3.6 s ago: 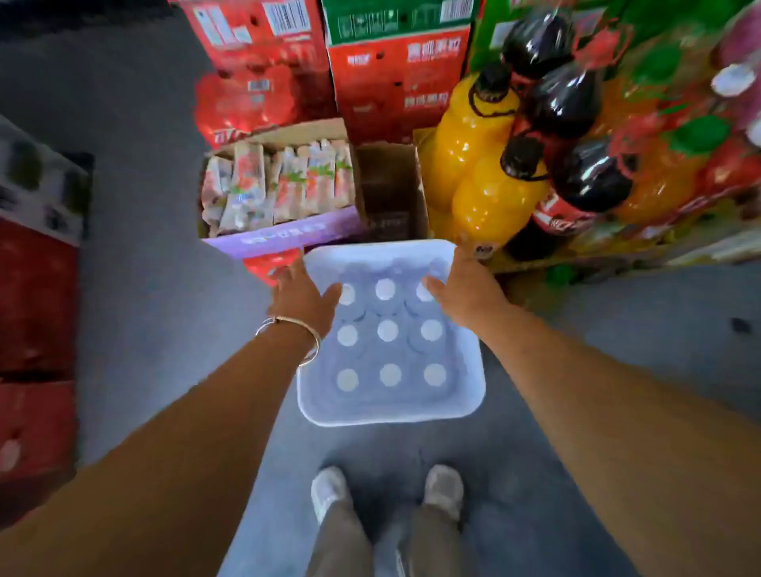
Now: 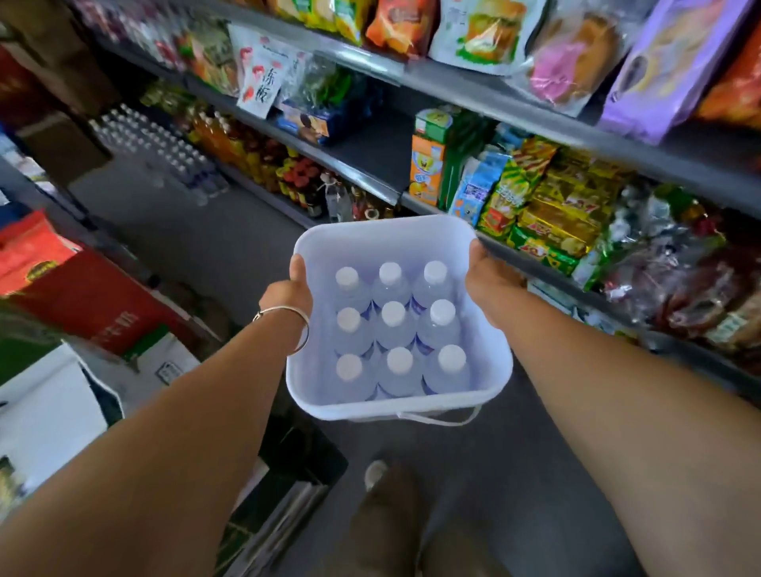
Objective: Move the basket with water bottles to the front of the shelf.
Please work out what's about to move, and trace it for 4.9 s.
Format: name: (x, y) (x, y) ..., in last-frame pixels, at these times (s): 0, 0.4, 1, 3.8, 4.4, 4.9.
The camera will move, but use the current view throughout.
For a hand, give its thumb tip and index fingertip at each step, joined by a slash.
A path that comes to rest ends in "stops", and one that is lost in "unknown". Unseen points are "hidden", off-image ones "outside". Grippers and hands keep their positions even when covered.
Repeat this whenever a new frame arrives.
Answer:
white plastic basket: (397, 319) (336, 206) (216, 129) (68, 30) (95, 67) (115, 95)
left hand: (288, 253)/(287, 291) (244, 158)/(248, 200) (126, 84)/(138, 126) unknown
right hand: (477, 260)/(485, 249) (384, 147)/(385, 132) (240, 66)/(257, 81) (84, 4)/(95, 23) unknown

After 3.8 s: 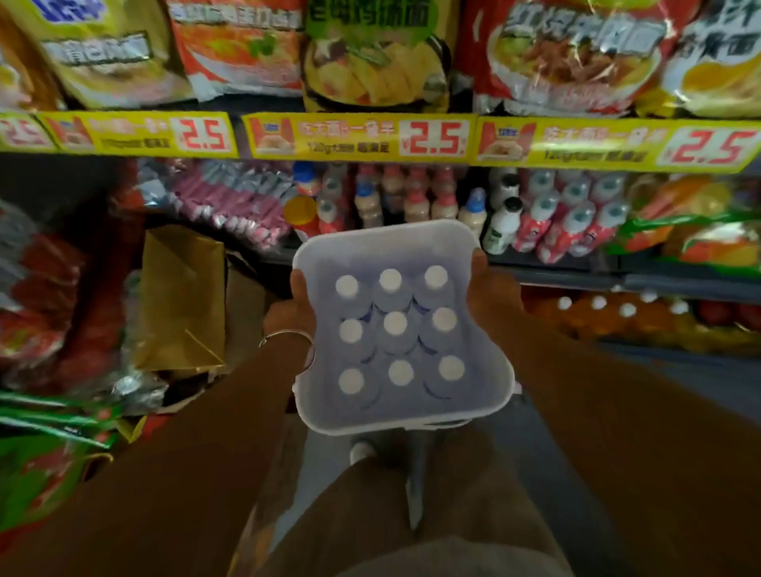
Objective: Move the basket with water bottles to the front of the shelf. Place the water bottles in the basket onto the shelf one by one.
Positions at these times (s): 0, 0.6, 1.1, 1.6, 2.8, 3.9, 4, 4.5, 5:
white plastic basket: (402, 326) (428, 346) (439, 355) (436, 350) (450, 352) stops
blue-label water bottle: (441, 328) (441, 328) (441, 328) (441, 328) (465, 373) outside outside hidden hidden

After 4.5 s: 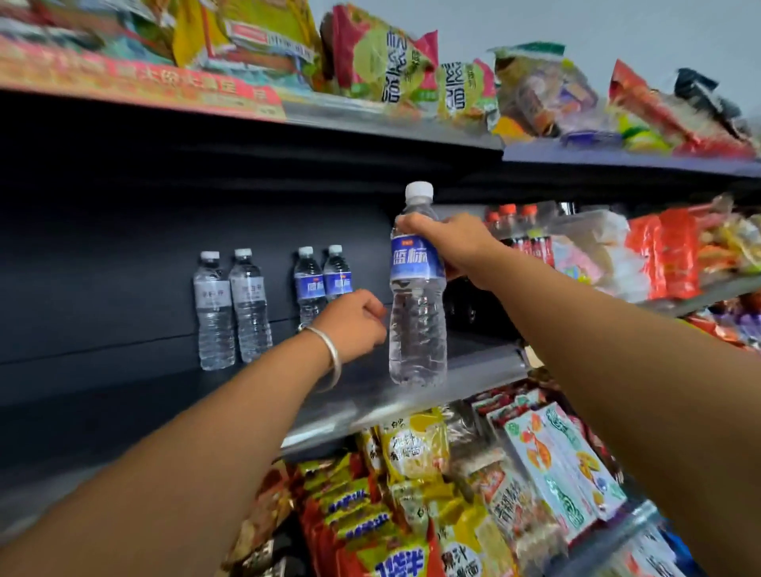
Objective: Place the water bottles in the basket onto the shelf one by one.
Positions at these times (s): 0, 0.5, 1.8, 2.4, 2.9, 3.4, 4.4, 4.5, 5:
blue-label water bottle: (417, 285) (381, 280) (364, 291) stops
left hand: (379, 334)/(387, 321) (370, 317)/(371, 313) (370, 326)/(371, 321) (399, 329)/(400, 328) (436, 492)/(451, 463) outside outside outside outside
right hand: (392, 223)/(410, 247) (363, 241)/(378, 253) (358, 260)/(367, 274) (406, 289)/(405, 268) (472, 479)/(467, 445) outside outside outside outside

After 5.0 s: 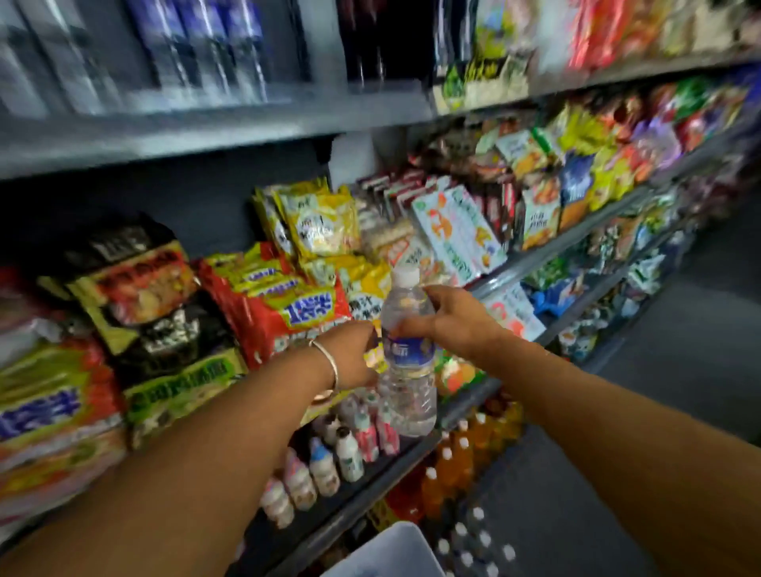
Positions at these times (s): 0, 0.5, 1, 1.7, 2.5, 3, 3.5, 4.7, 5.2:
blue-label water bottle: (409, 352) outside outside (282, 40) stops
left hand: (382, 370)/(375, 347) (306, 10)/outside (283, 47)/(278, 40) (283, 87)/(279, 80) (286, 92)/(282, 83) (291, 86)/(284, 75) (332, 17)/(326, 5) outside/(370, 556) outside/(366, 550)
right hand: (389, 328)/(399, 309) outside outside outside outside (279, 6)/(283, 3) (357, 9)/outside outside/(378, 562) outside/(368, 556)

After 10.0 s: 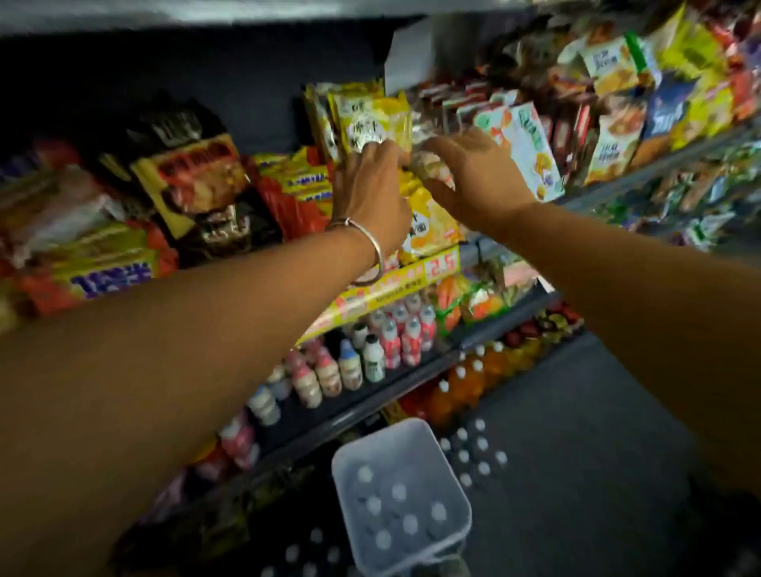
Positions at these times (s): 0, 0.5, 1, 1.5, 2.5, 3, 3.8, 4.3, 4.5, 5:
blue-label water bottle: (398, 497) (398, 497) (398, 498) (416, 378) outside outside outside outside stops
left hand: (400, 197)/(402, 159) (388, 438)/(394, 418) (389, 464)/(392, 442) (386, 360)/(392, 345) outside outside outside outside outside outside
right hand: (429, 179)/(427, 143) (402, 465)/(397, 437) (393, 510)/(387, 482) (410, 377)/(409, 368) outside outside outside outside outside outside

